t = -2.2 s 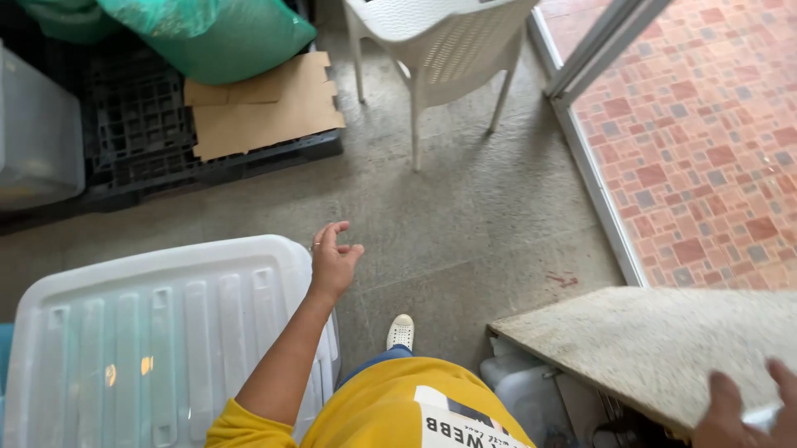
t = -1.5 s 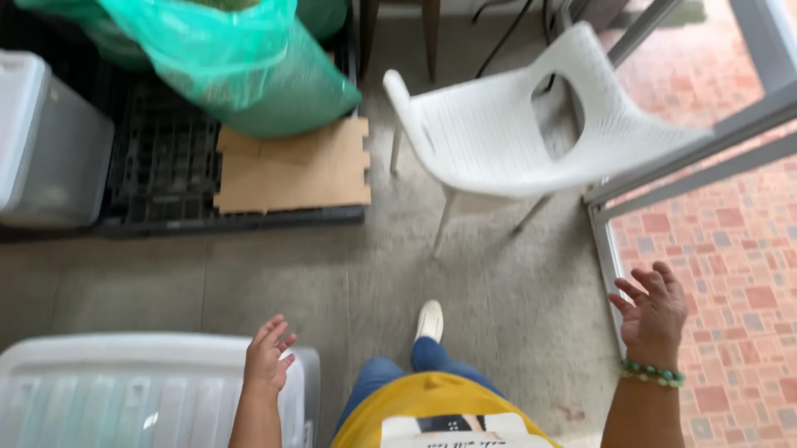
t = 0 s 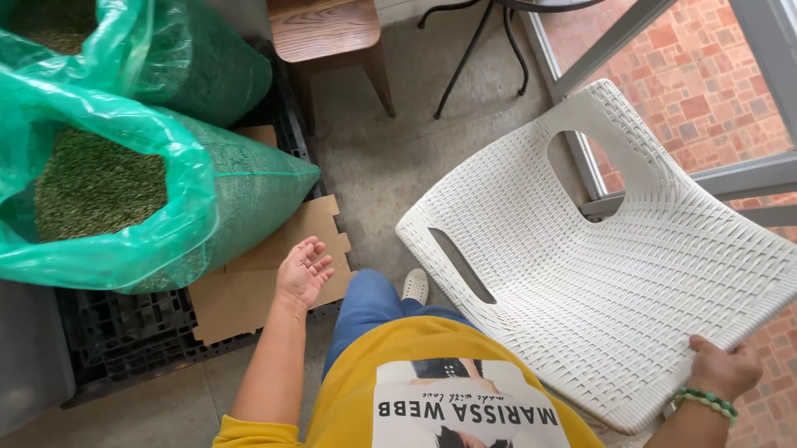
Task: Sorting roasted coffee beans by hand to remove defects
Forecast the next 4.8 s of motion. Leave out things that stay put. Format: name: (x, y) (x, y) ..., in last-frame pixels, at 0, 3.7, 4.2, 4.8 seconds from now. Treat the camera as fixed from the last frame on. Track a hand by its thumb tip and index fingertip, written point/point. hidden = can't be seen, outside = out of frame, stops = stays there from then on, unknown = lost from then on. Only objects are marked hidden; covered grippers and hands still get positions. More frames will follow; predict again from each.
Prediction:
white plastic chair: (585, 255) (557, 116) stops

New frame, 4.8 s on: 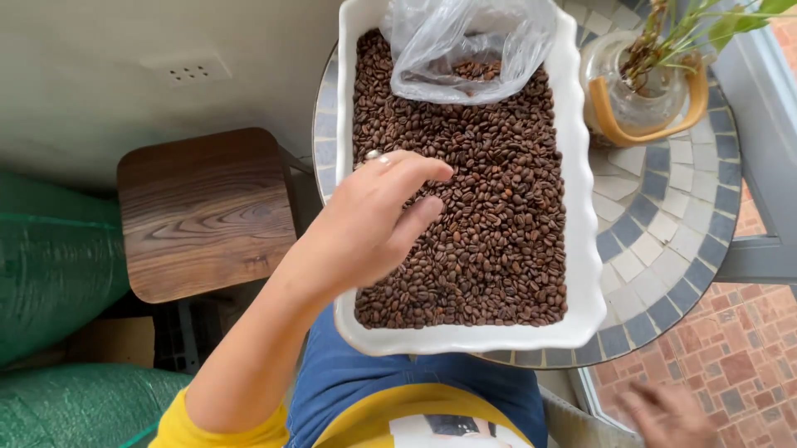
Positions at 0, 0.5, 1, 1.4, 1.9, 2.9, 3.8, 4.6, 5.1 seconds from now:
left hand: (439, 203)/(445, 179) (425, 205)/(430, 159) (424, 206)/(432, 163) (442, 158)/(454, 119) (448, 122)/(457, 93) (450, 117)/(454, 104) (451, 102)/(457, 106) (445, 109)/(431, 120) (436, 119)/(428, 122)
right hand: (621, 397)/(632, 383) (523, 205)/(512, 198) (508, 211)/(504, 198) (500, 212)/(498, 213) (522, 194)/(512, 197) (505, 210)/(506, 209) (531, 117)/(516, 121) (508, 192)/(454, 184) (518, 173)/(505, 165)

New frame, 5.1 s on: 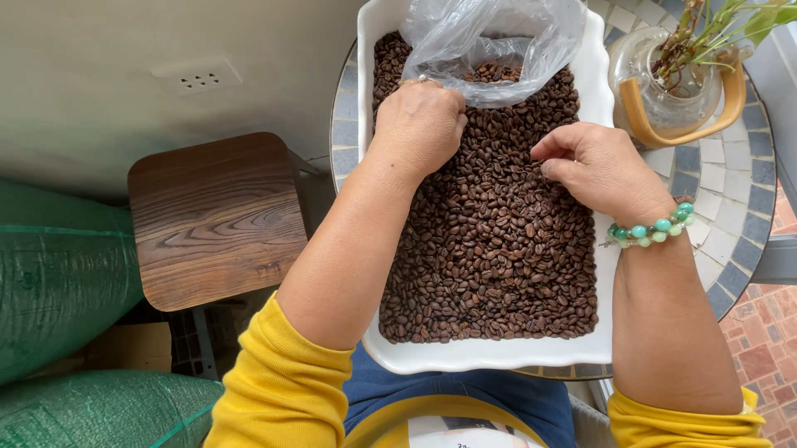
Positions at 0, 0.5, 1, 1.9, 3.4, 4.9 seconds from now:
left hand: (459, 115)/(451, 117) (464, 121)/(457, 125) (479, 121)/(463, 145) (508, 102)/(462, 129) (507, 115)/(470, 120) (506, 117)/(468, 125)
right hand: (549, 169)/(533, 161) (517, 168)/(505, 162) (525, 167)/(514, 161) (508, 185)/(493, 165) (531, 179)/(518, 170) (546, 189)/(528, 185)

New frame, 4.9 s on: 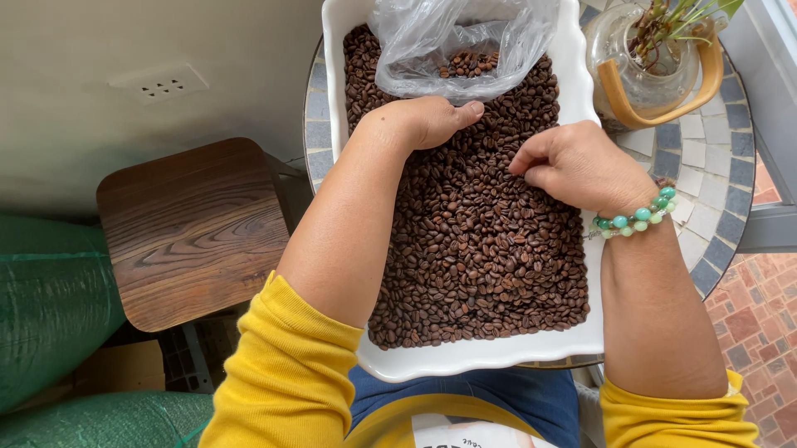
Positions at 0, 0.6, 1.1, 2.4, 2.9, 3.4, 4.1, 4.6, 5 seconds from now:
left hand: (486, 105)/(448, 114) (486, 103)/(449, 111) (488, 108)/(455, 113) (436, 202)/(422, 203) (438, 193)/(424, 205) (442, 194)/(428, 201) (435, 195)/(440, 200) (421, 196)/(445, 180) (411, 195)/(444, 179)
right hand: (531, 176)/(513, 173) (516, 180)/(506, 169) (480, 228)/(469, 222) (481, 249)/(475, 244) (468, 257)/(470, 247) (502, 203)/(502, 206) (473, 228)/(446, 204) (497, 217)/(474, 206) (496, 200)/(482, 193)

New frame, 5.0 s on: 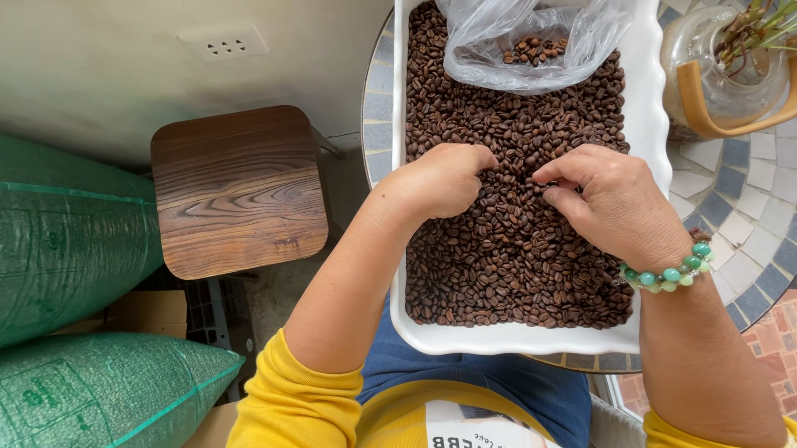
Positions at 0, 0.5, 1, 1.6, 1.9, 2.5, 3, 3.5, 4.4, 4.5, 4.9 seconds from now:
left hand: (462, 175)/(495, 165) (479, 182)/(496, 169) (480, 186)/(497, 173) (485, 184)/(500, 177) (483, 168)/(493, 169) (478, 156)/(498, 147) (480, 160)/(497, 154) (480, 162)/(499, 157) (486, 164)/(497, 160) (487, 164)/(496, 160) (480, 161)/(491, 154)
right hand: (550, 189)/(537, 180) (515, 184)/(506, 180) (509, 189)/(504, 180) (512, 187)/(510, 186) (564, 152)/(563, 152) (562, 45)/(572, 42) (517, 165)/(513, 151) (510, 161)/(512, 156) (501, 159)/(509, 161) (503, 157)/(510, 163) (557, 64)/(556, 83)

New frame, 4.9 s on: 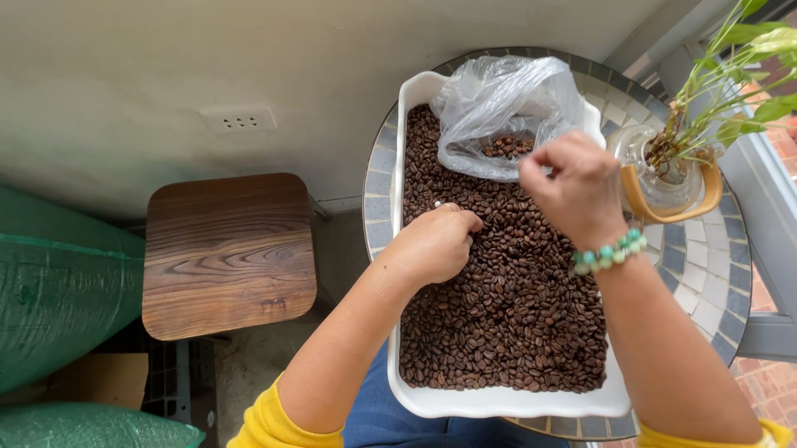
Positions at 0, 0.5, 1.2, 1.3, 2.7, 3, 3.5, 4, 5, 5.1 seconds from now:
left hand: (467, 234)/(475, 228) (461, 225)/(472, 211) (463, 227)/(473, 211) (463, 228)/(473, 211) (458, 230)/(476, 214) (462, 230)/(475, 212) stops
right hand: (528, 160)/(528, 174) (523, 235)/(509, 224) (522, 251)/(507, 221) (525, 253)/(509, 226) (537, 136)/(533, 144) (529, 207)/(519, 210) (521, 215)/(516, 203) (516, 214)/(516, 211) (517, 247)/(499, 205) (516, 252)/(494, 213)

